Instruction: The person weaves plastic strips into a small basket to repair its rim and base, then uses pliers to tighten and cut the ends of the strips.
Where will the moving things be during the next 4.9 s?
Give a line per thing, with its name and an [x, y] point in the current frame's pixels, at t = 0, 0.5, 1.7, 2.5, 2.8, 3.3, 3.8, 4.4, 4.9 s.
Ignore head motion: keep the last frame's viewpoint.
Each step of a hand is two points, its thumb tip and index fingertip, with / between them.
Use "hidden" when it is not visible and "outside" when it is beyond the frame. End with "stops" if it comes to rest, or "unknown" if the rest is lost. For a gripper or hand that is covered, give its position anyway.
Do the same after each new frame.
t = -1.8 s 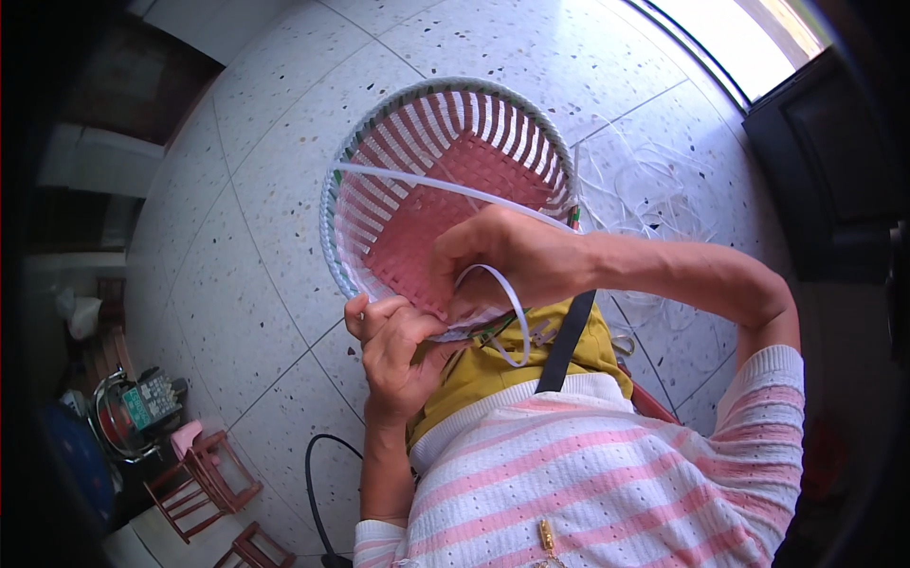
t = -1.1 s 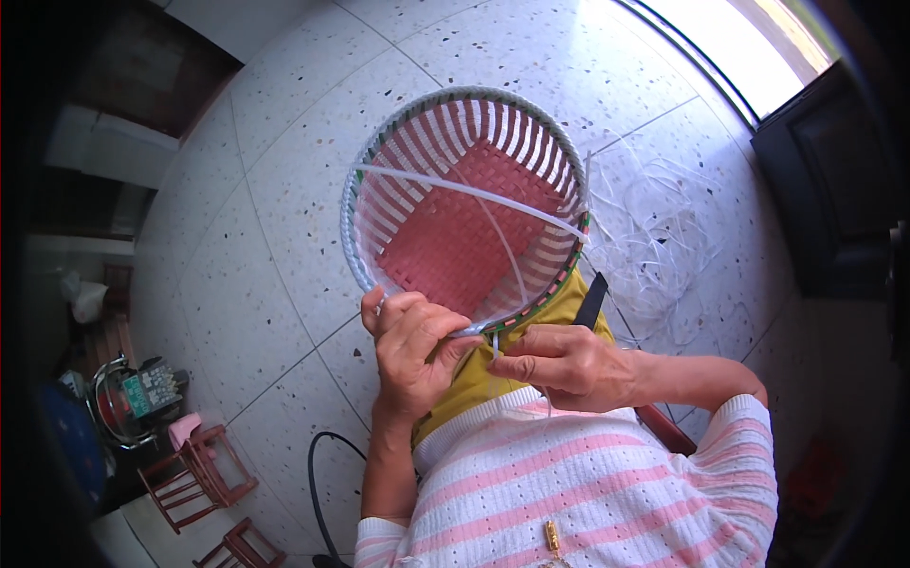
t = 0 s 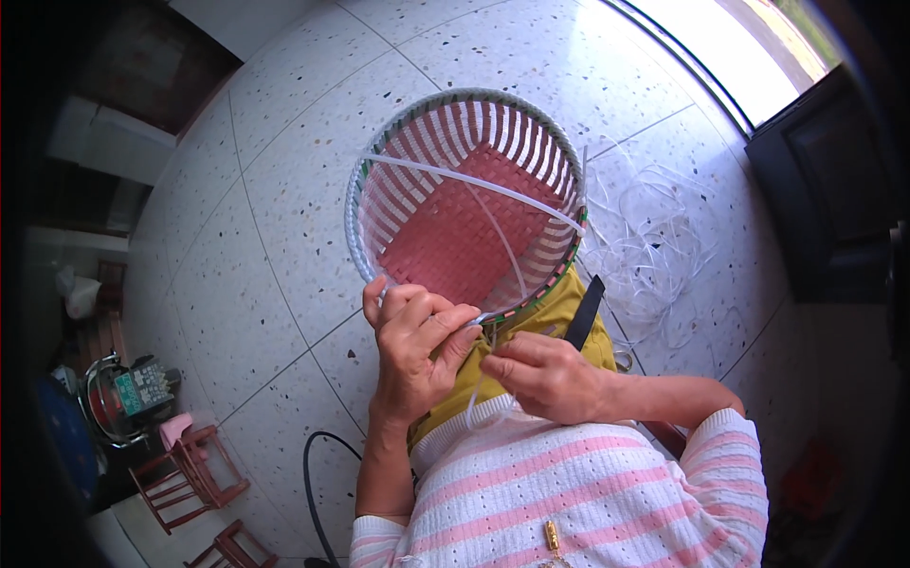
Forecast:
white plastic strip: [476, 390] [492, 385] [477, 379] [483, 377] [477, 375] [535, 353] [543, 340] [546, 346] [544, 350]
left hand: [479, 328]/[473, 315] [476, 328]/[469, 318] [480, 338]/[467, 329] [484, 339]/[478, 334] [482, 332]/[478, 325] [481, 344]/[477, 336] [485, 353]/[473, 350] [481, 355]/[477, 350] [488, 351]/[472, 346]
right hand: [512, 379]/[487, 355] [522, 344]/[501, 331] [503, 359]/[500, 338] [509, 363]/[504, 341] [506, 358]/[498, 334] [515, 323]/[514, 313] [492, 324]/[486, 324] [488, 332]/[484, 330] [489, 335]/[487, 330]

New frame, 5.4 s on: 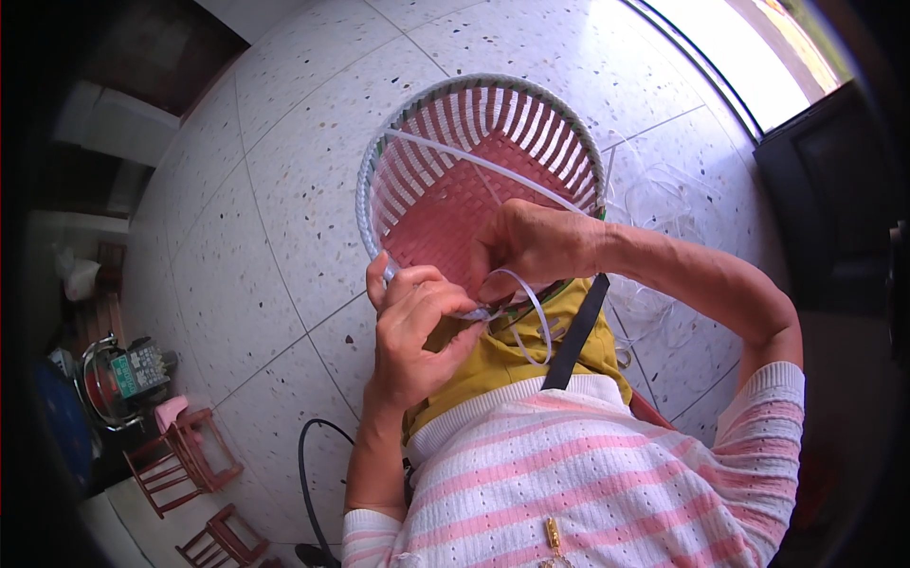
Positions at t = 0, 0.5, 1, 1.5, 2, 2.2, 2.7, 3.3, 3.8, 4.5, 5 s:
white plastic strip: [540, 312] [541, 304] [542, 302] [542, 305] [538, 306] [540, 306] [538, 297] [542, 290] [543, 288] [530, 301] [527, 307]
left hand: [478, 323]/[468, 310] [477, 312]/[466, 300] [479, 310]/[463, 299] [481, 314]/[466, 304] [479, 311]/[463, 300] [476, 307]/[460, 294] [471, 301]/[456, 284] stops
right hand: [487, 297]/[487, 292] [487, 291]/[484, 285] [483, 294]/[483, 286] [483, 295]/[482, 287] [481, 295]/[479, 288] [480, 293]/[478, 286] [475, 282]/[474, 275] [479, 278]/[476, 274] [478, 278]/[480, 278] [477, 275]/[470, 271] [484, 278]/[480, 270]

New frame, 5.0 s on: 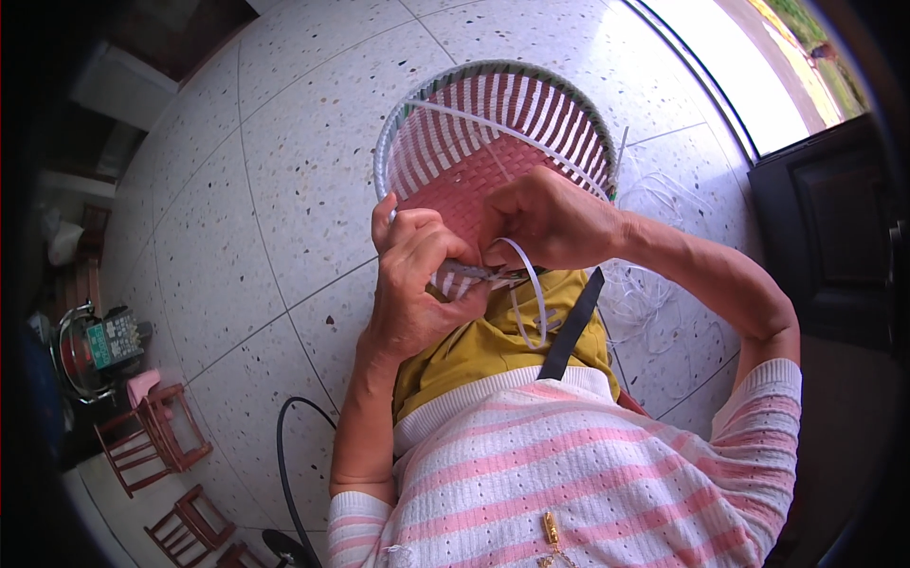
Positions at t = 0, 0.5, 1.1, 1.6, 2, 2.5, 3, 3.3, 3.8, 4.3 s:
white plastic strip: [539, 291] [542, 288] [536, 287] [542, 285] [529, 289] [519, 287] [517, 286] [527, 286] [533, 276] [528, 262]
left hand: [479, 281]/[466, 264] [481, 286]/[468, 269] [481, 286]/[466, 263] [479, 284]/[465, 262] [481, 284]/[468, 264] [484, 281]/[463, 261] [488, 282]/[465, 262] [491, 280]/[464, 260] [490, 282]/[463, 255] [487, 266]/[464, 243]
right hand: [498, 258]/[494, 249] [490, 265]/[495, 262] [486, 267]/[477, 266] [488, 264]/[486, 266] [483, 268]/[488, 266] [488, 264]/[496, 270] [480, 260]/[512, 266] [493, 267]/[501, 269] [486, 264]/[483, 262] [494, 227]/[482, 218]

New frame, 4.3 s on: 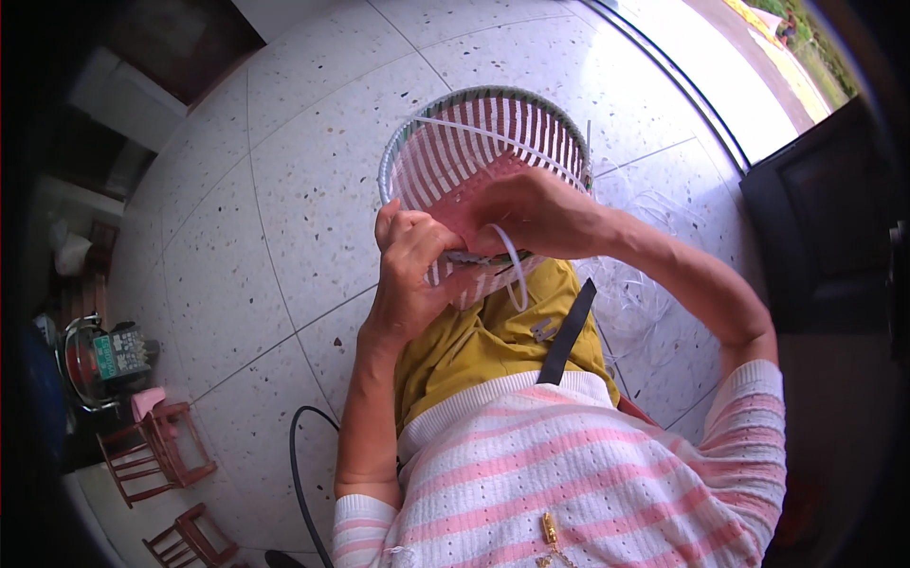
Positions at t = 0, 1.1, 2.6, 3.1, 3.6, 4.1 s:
pink and white woven basket: [483, 179] [484, 184] [461, 169] [467, 173] stops
white plastic strip: [518, 267] [492, 239] [487, 284] [502, 323] [490, 235] [482, 186]
left hand: [481, 272]/[460, 252] [480, 272]/[480, 259] [480, 227]/[456, 203] [474, 242]/[481, 229] [480, 240]/[483, 224] [468, 228]/[459, 233]
right hand: [486, 236]/[475, 229] [491, 283]/[483, 283] [514, 360]/[516, 353] [588, 442]/[580, 444] [531, 244]/[521, 228] [531, 227]/[529, 215]

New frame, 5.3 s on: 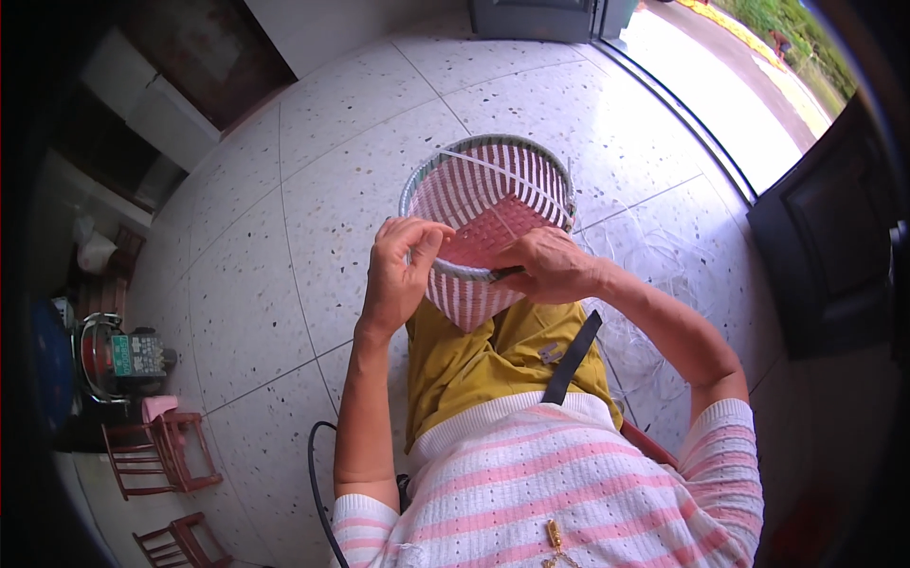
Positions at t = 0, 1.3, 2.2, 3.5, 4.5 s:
pink and white woven basket: [486, 220] [527, 253] [490, 265] [369, 217] [358, 245]
left hand: [449, 241]/[452, 241] [439, 263]/[437, 228] [393, 265]/[391, 237] [307, 270]/[291, 258] [358, 307]/[307, 295]
right hand: [507, 284]/[495, 272] [487, 353]/[496, 346] [581, 268]/[574, 257] [466, 244]/[463, 224] [423, 258]/[422, 231]

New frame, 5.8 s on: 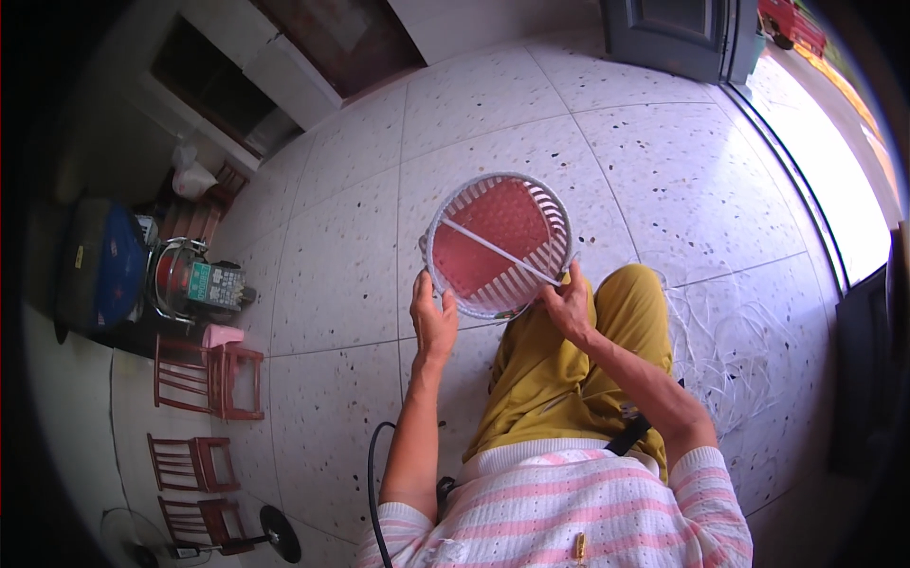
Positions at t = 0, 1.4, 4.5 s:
pink and white woven basket: [498, 246] [578, 195] [518, 265]
left hand: [445, 291]/[428, 267] [503, 276]/[477, 246] [491, 256]/[477, 276]
right hand: [546, 283]/[561, 254] [649, 232]/[641, 218] unknown

